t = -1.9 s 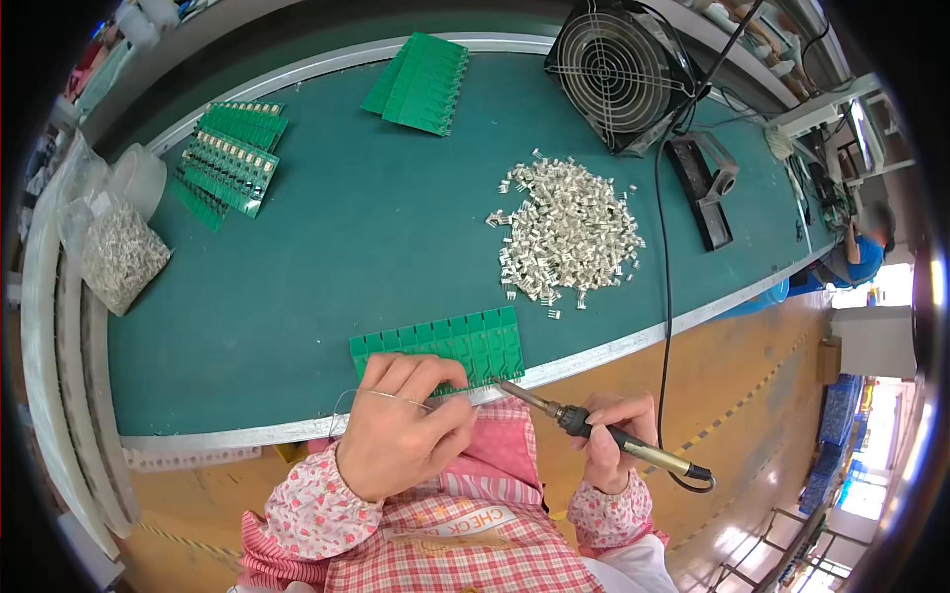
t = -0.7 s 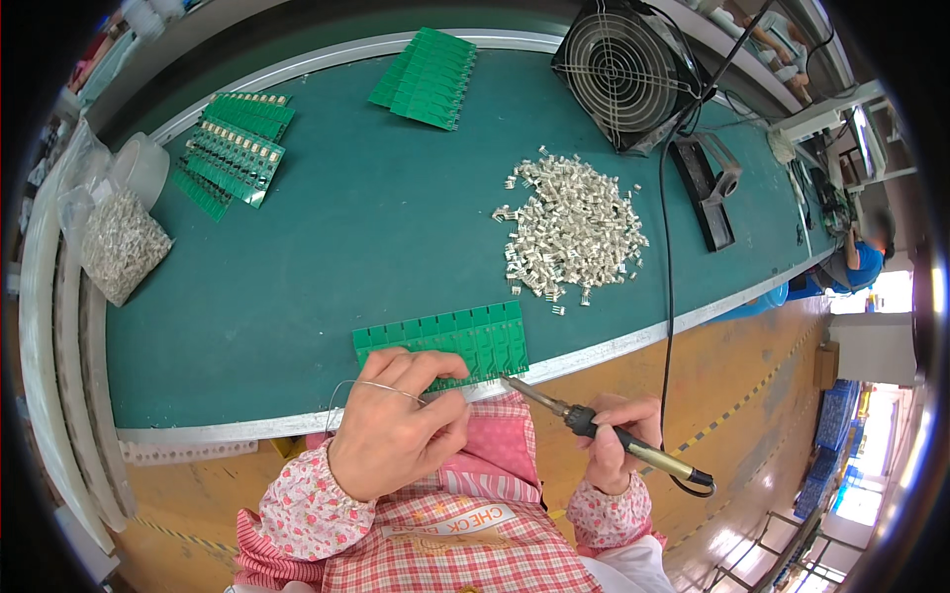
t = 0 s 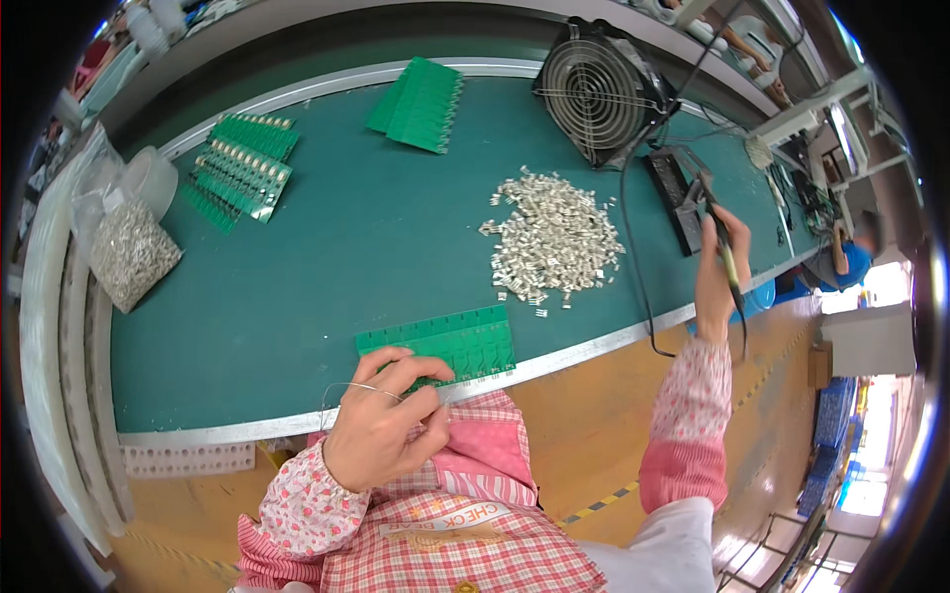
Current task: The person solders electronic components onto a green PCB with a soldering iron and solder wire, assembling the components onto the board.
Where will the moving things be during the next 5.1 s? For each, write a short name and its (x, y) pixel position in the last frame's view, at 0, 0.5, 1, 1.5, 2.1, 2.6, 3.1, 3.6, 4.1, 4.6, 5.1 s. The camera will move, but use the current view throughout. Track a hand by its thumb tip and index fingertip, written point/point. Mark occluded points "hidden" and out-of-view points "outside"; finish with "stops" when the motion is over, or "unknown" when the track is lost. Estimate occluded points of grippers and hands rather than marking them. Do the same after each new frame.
soldering iron: (721, 240) (586, 410) (576, 404) (593, 404) (566, 413) (557, 418) (570, 420) (548, 424) (547, 424) (548, 424) (478, 417)
solder wire: (378, 390) (384, 387) (389, 389) (387, 390) (377, 396) (381, 392) (374, 394) (365, 395) (372, 393) (371, 392) (383, 463)
left hand: (437, 415)/(430, 414) (444, 411)/(434, 413) (449, 407)/(440, 411) (449, 407)/(438, 413) (430, 416)/(418, 416) (434, 411)/(427, 409) (427, 409)/(418, 412) (420, 413)/(409, 417) (425, 413)/(417, 412) (425, 411)/(413, 412) (434, 461)/(427, 460)
right hand: (711, 223)/(718, 215) (571, 406)/(586, 395) (567, 400)/(579, 390) (584, 399)/(600, 390) (554, 409)/(570, 396) (545, 414)/(561, 405) (559, 417)/(576, 404) (534, 420)/(549, 407) (532, 423)/(547, 410) (533, 421)/(549, 410) (464, 456)/(451, 441)

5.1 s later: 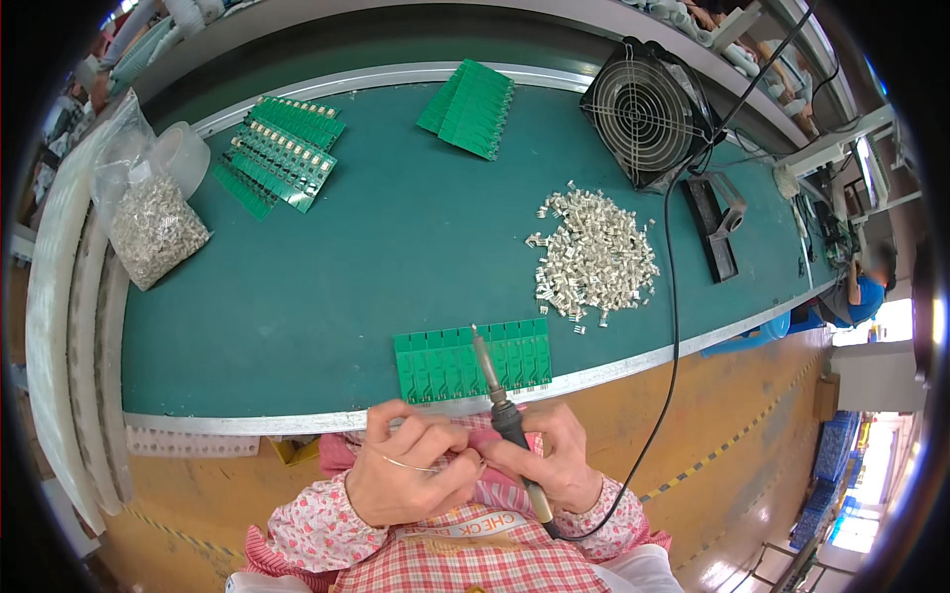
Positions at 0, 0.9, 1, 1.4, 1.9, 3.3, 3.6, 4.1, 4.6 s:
soldering iron: (509, 427) (580, 360) (581, 361) (538, 369) (518, 363) (517, 352) (514, 358) (520, 357) (527, 367)
solder wire: (411, 467) (380, 387) (385, 375) (394, 376) (369, 404) (365, 389) (369, 393) (362, 403) (373, 411)
left hand: (462, 468)/(457, 466) (436, 411)/(408, 397) (434, 413)/(410, 387) (431, 403)/(414, 387) (427, 416)/(413, 416) (424, 418)/(410, 396) (418, 405)/(408, 406) (425, 412)/(421, 412) (433, 415)/(430, 418)
right hand: (490, 464)/(482, 449) (539, 391)/(563, 351) (537, 394)/(564, 355) (494, 397)/(518, 353) (484, 396)/(502, 342) (479, 401)/(495, 345) (480, 402)/(492, 349) (497, 394)/(498, 352) (503, 400)/(504, 363)

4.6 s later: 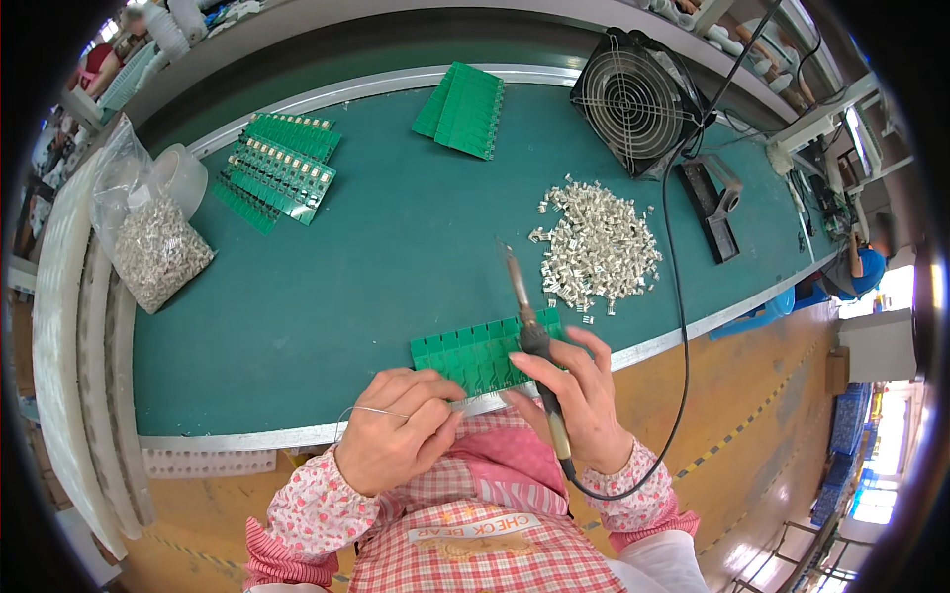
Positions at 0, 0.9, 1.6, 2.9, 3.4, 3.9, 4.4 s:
soldering iron: (540, 359) (585, 441) (588, 437) (578, 445) (530, 369) (508, 329) (514, 364)
solder wire: (390, 414) (402, 419) (395, 419) (388, 411) (386, 386) (387, 363) (392, 387)
green PCB panel: (488, 356) (490, 356) (490, 356) (490, 356) (487, 354) (465, 338) (484, 353)
left hand: (450, 414)/(448, 417) (450, 422)/(443, 422) (446, 420)/(438, 423) (442, 425)/(430, 426) (441, 405)/(429, 385) (450, 371)/(441, 359) (453, 404)/(441, 387)
right hand: (519, 393)/(518, 356) (578, 439)/(583, 426) (576, 442)/(584, 429) (567, 447)/(575, 430) (506, 400)/(502, 364) (487, 365)/(485, 317) (495, 389)/(492, 353)

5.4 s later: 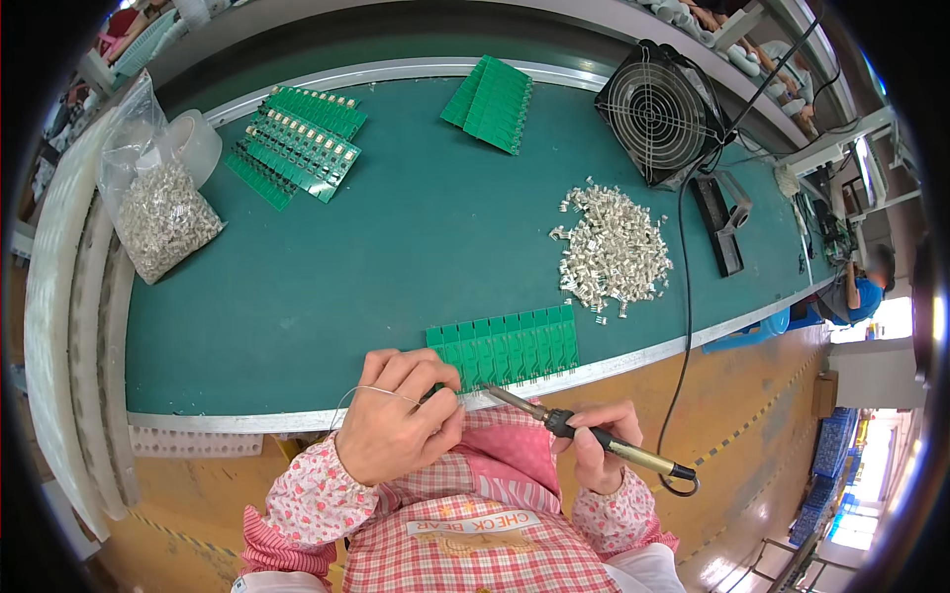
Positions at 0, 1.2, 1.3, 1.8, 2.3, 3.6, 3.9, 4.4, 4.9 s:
soldering iron: (583, 433) (567, 436) (567, 438) (579, 442) (554, 440) (600, 388) (597, 367) (614, 328) (602, 286)
solder wire: (395, 394) (388, 395) (388, 396) (378, 391) (368, 386) (348, 392) (375, 342) (404, 289) (369, 237)
green PCB panel: (502, 348) (502, 348) (502, 348) (502, 348) (502, 348) (502, 348) (504, 349) (501, 311) (477, 273)
left hand: (452, 413)/(443, 412) (440, 413)/(431, 415) (441, 414)/(432, 416) (431, 417)/(421, 416) (430, 415)/(419, 417) (413, 408)/(413, 405) (408, 379)/(464, 375) (404, 325)/(431, 304) (390, 285)/(405, 266)
right hand: (573, 433)/(578, 418) (555, 435)/(563, 422) (555, 437)/(563, 423) (568, 440)/(577, 426) (538, 441)/(547, 427) (556, 399)/(568, 384) (575, 378)/(588, 348) (569, 333)/(599, 306) (554, 293)/(586, 269)

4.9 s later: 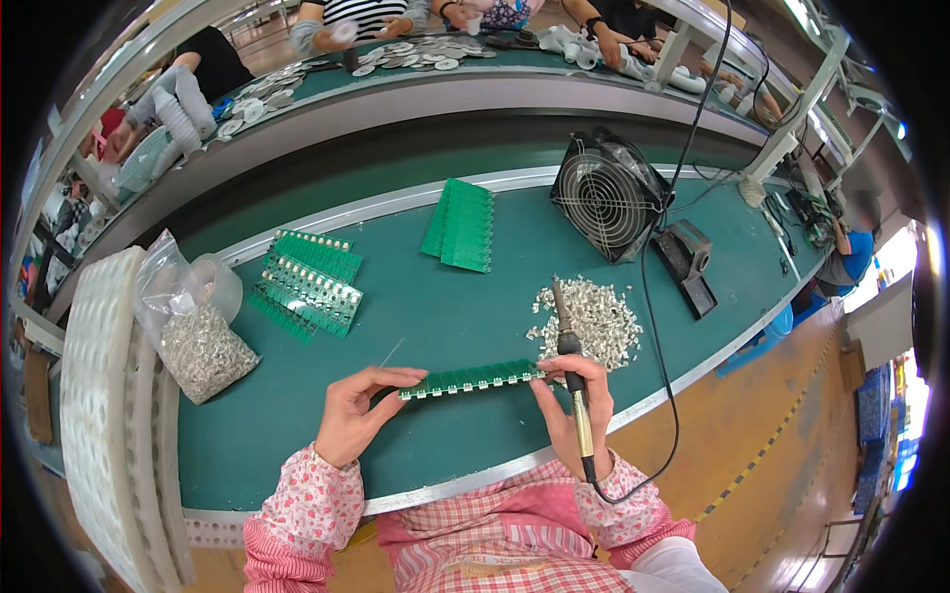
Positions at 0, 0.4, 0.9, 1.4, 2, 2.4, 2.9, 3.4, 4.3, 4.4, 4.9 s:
soldering iron: (573, 371) (565, 382) (581, 407) (594, 405) (583, 403) (582, 396) (591, 387) (573, 395) (571, 402) (568, 396) (594, 396)
solder wire: (382, 363) (399, 355) (428, 398) (428, 415) (423, 419) (423, 422) (437, 409) (439, 384) (393, 376) (390, 373) (386, 251)
green PCB panel: (471, 380) (467, 388) (473, 400) (470, 402) (467, 401) (467, 400) (478, 398) (476, 393) (467, 395) (466, 391) (451, 230)
left hand: (404, 398)/(414, 383) (413, 408)/(412, 364) (464, 415)/(460, 389) (467, 422)/(463, 400) (466, 423)/(464, 400) (465, 426)/(468, 400) (468, 415)/(467, 393) (466, 401)/(467, 378) (413, 406)/(413, 387) (411, 399)/(410, 382) (397, 274)/(394, 265)
right hand: (535, 383)/(556, 361) (528, 396)/(548, 375) (553, 417)/(570, 394) (592, 405)/(591, 398) (574, 409)/(574, 404) (578, 401)/(576, 395) (576, 389)/(580, 372) (531, 404)/(554, 372) (535, 403)/(555, 376) (532, 402)/(552, 372) (546, 398)/(569, 372)

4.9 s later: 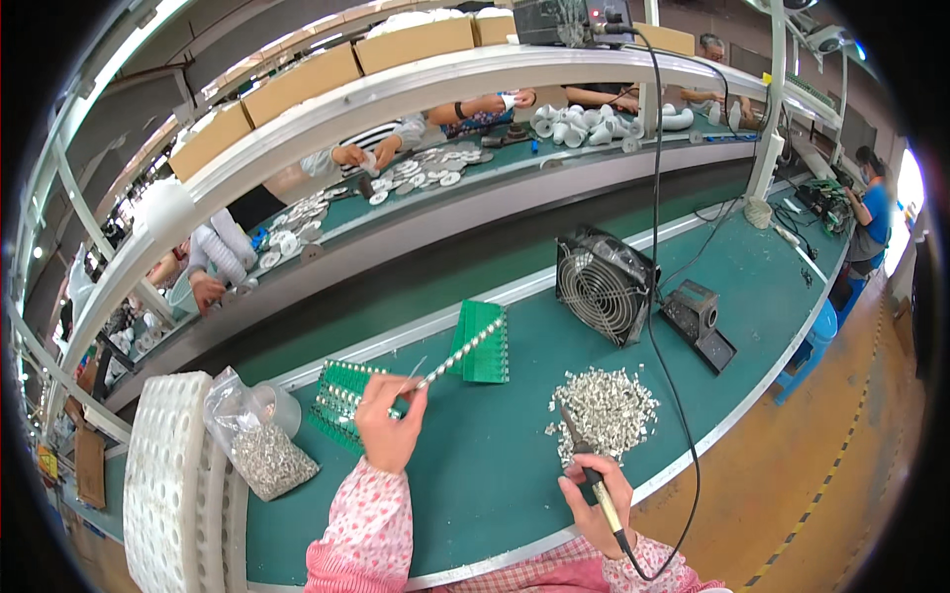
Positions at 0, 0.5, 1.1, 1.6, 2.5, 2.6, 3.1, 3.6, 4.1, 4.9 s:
soldering iron: (594, 477) (591, 473) (746, 378) (727, 320) (704, 326) stops
solder wire: (410, 377) (428, 402) (296, 399) (309, 392) (411, 410) (407, 412) (423, 420) (444, 432) (448, 436) (465, 442)
green PCB panel with connectors: (344, 411) (344, 411) (345, 411) (359, 421) (426, 469) (422, 472) (419, 483) (436, 482) (437, 483) (453, 493)
small silver connector: hidden hidden hidden hidden hidden hidden hidden (490, 442) (472, 448) (478, 457)
left hand: (422, 393)/(417, 388) (472, 412)/(467, 393) (332, 405)/(307, 398) (334, 407)/(321, 391) (400, 417)/(423, 433) (397, 416)/(422, 432) (445, 457)/(452, 445) (459, 462)/(457, 453) (468, 467)/(456, 455) (487, 489)/(467, 459)
right hand: (563, 482)/(579, 458) (573, 482)/(585, 462) (750, 378)/(749, 365) (728, 317)/(720, 314) (559, 428)/(557, 421) (553, 430)/(552, 424) (559, 436)/(559, 428) (495, 449)/(495, 434) (480, 444)/(484, 443) (484, 456)/(487, 451)

